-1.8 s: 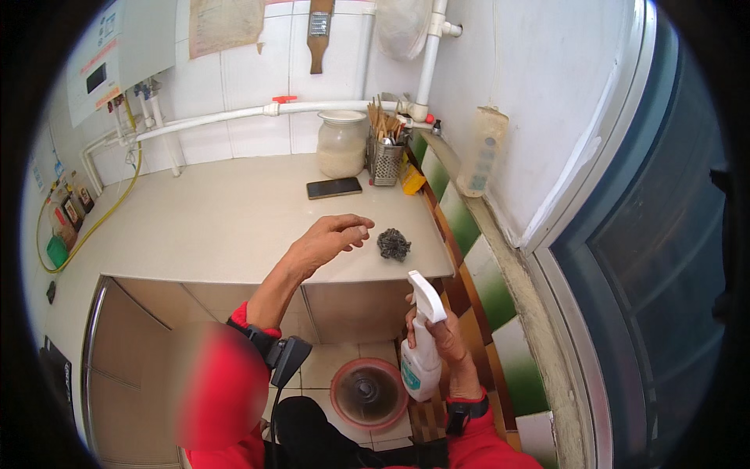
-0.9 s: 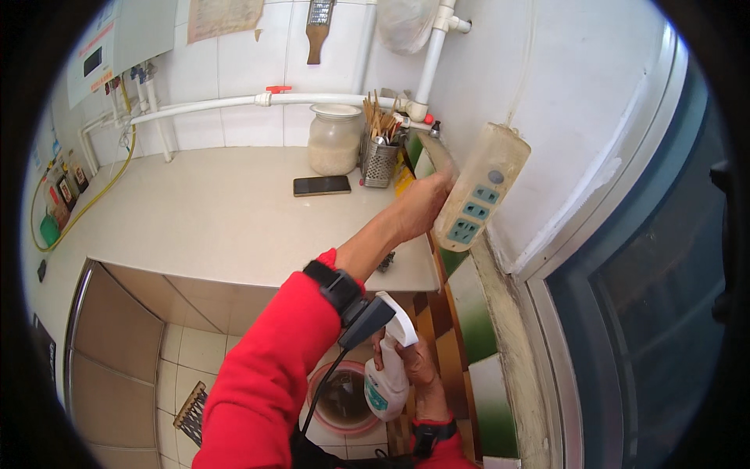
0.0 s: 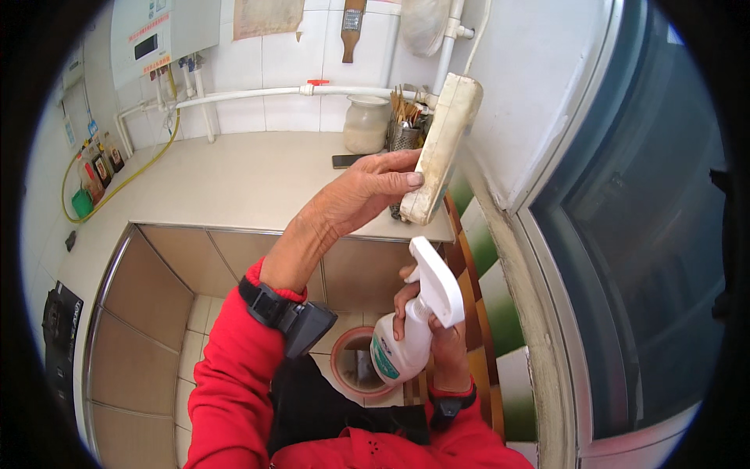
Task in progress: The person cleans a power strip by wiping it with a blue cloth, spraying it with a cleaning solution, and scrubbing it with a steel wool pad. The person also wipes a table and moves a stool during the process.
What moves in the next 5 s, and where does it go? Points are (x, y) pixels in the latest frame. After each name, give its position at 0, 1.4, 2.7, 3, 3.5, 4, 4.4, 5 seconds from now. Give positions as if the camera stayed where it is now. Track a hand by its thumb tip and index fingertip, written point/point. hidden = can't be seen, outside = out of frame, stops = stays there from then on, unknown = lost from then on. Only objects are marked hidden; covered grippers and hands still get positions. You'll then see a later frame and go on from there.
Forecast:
cream power strip with blue sockets: (441, 149) (410, 141) (377, 116) (391, 123) (388, 126) (425, 134) (458, 144) (466, 155)
white spray bottle: (410, 326) (410, 322) (377, 192) (374, 200) (396, 209) stops
left hand: (421, 175)/(435, 162) (399, 110)/(432, 136) (321, 125)/(365, 130) (331, 131)/(371, 133) (332, 131)/(373, 133) (295, 33)/(362, 31) outside (410, 35)/(454, 39)
right hand: (430, 313)/(405, 272) (435, 273)/(412, 263) (378, 149)/(403, 135) (369, 154)/(391, 133) (442, 109)/(406, 94) (471, 109)/(415, 83) (480, 117)/(427, 90) (486, 131)/(448, 110)

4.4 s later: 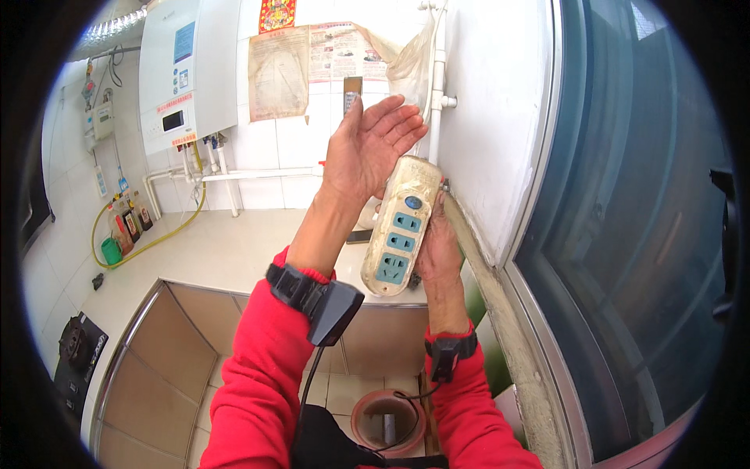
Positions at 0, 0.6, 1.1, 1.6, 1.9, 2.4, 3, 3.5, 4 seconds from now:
cream power strip with blue sockets: (401, 225) (419, 229) (414, 229) (406, 226) (402, 226) (398, 223) (399, 224) (399, 221) (396, 218)
left hand: (353, 98)/(401, 96) (374, 137)/(410, 132) (369, 160)/(405, 162) (369, 164)/(399, 162) (424, 166)/(445, 183) (451, 198)/(447, 219) (422, 182)/(424, 203) (430, 247)/(439, 214) (415, 262)/(422, 226)
right hand: (445, 191)/(403, 174) (457, 201)/(425, 188) (453, 197)/(420, 185) (450, 194)/(417, 180) (445, 198)/(417, 179) (433, 198)/(413, 176) (439, 193)/(407, 177) (437, 195)/(407, 186) (438, 192)/(408, 179)

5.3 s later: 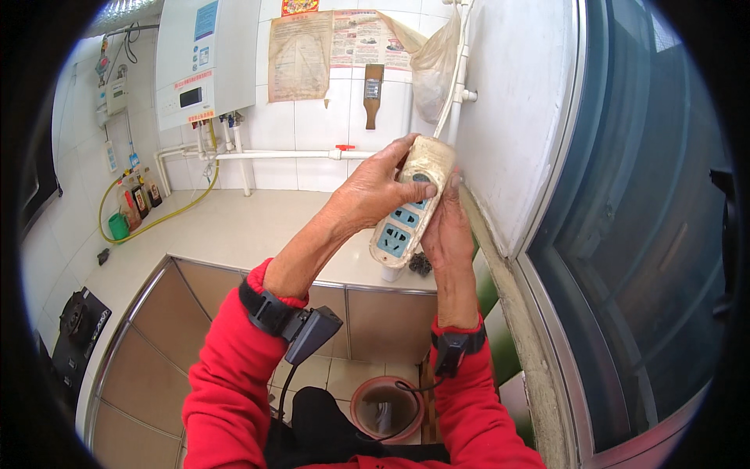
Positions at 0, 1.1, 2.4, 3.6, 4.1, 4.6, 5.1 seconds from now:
cream power strip with blue sockets: (412, 203) (414, 204) (418, 206) (417, 179) (426, 170) (426, 171) (419, 194)
left hand: (438, 191)/(419, 140) (452, 165)/(431, 154) (437, 160)/(432, 161) (419, 128)/(424, 139) (446, 144)/(436, 143) (439, 142)/(434, 141) (425, 147)/(431, 140)
right hand: (460, 177)/(425, 157) (461, 180)/(431, 161) (460, 180)/(432, 163) (411, 174)/(437, 139) (418, 173)/(445, 141) (417, 178)/(444, 148) (427, 174)/(440, 152)

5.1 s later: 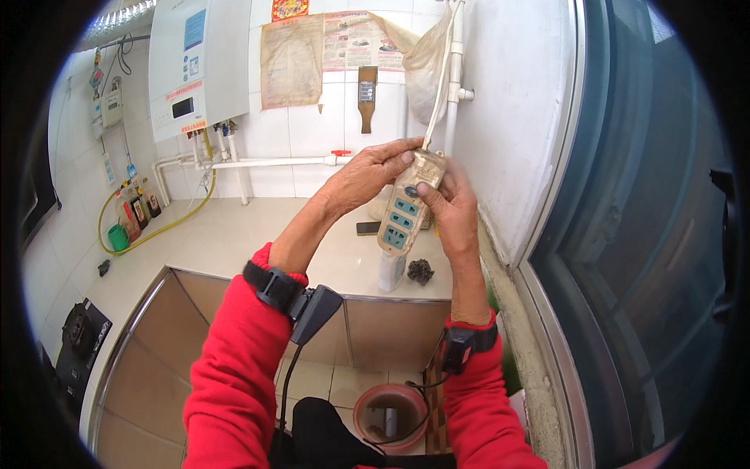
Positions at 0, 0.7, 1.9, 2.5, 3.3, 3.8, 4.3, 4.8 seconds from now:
left hand: (414, 153)/(422, 143) (422, 156)/(417, 145) (410, 208)/(425, 163) (401, 202)/(413, 171) (406, 188)/(404, 181) (406, 190)/(404, 183) (405, 197)/(404, 187) (399, 196)/(401, 187)
right hand: (417, 182)/(432, 156) (421, 178)/(427, 154) (424, 203)/(438, 153) (426, 205)/(438, 156) (423, 206)/(440, 157) (421, 205)/(436, 156) stops

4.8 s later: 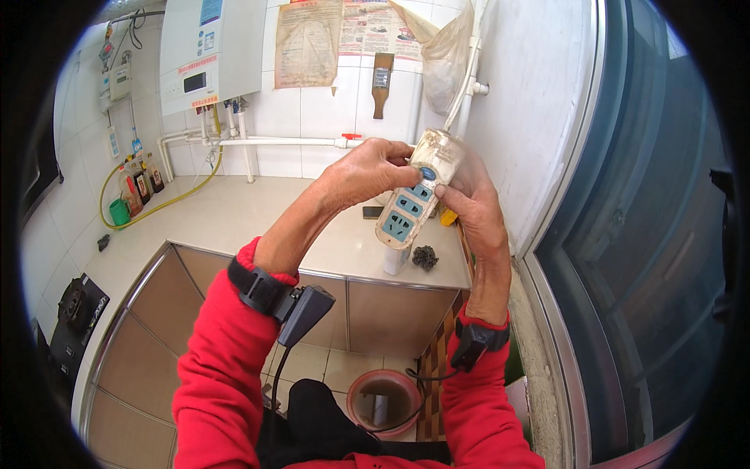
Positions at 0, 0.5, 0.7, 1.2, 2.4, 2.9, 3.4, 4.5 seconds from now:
left hand: (419, 178)/(420, 170) (419, 177)/(420, 171) (422, 183)/(420, 174) (419, 176)/(417, 172) (393, 226)/(399, 198) (393, 212)/(400, 201) (381, 207)/(401, 203) (375, 205)/(399, 211)
right hand: (436, 188)/(452, 142) (435, 188)/(451, 142) (434, 187)/(452, 142) (435, 187)/(452, 143) (455, 171)/(458, 146) (450, 170)/(448, 150) (409, 246)/(431, 204) (415, 198)/(437, 162)

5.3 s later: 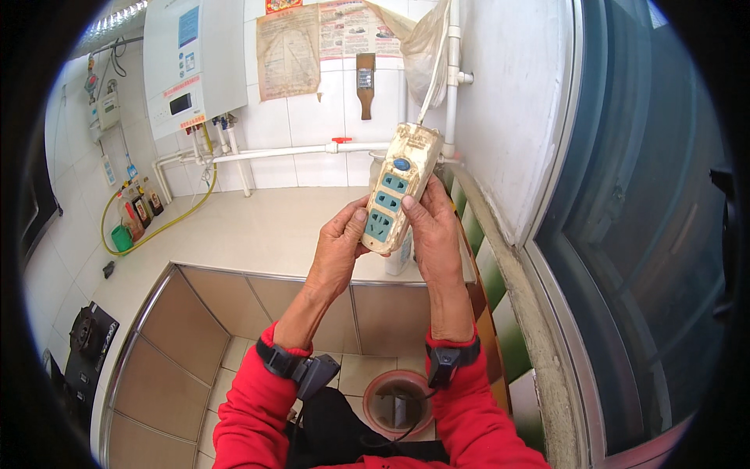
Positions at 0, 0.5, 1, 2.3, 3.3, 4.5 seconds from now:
cream power strip with blue sockets: (401, 189) (404, 189) (404, 191) (380, 181) (385, 180) (436, 199)
left hand: (361, 206)/(376, 198) (366, 205)/(386, 207) (364, 205)/(392, 218) (335, 209)/(374, 211) (265, 175)/(319, 159) (336, 142)/(389, 132)
right hand: (414, 186)/(409, 164) (395, 223)/(406, 192) (414, 175)/(428, 141) (363, 218)/(412, 162) (399, 202)/(383, 178) (425, 227)/(400, 202)

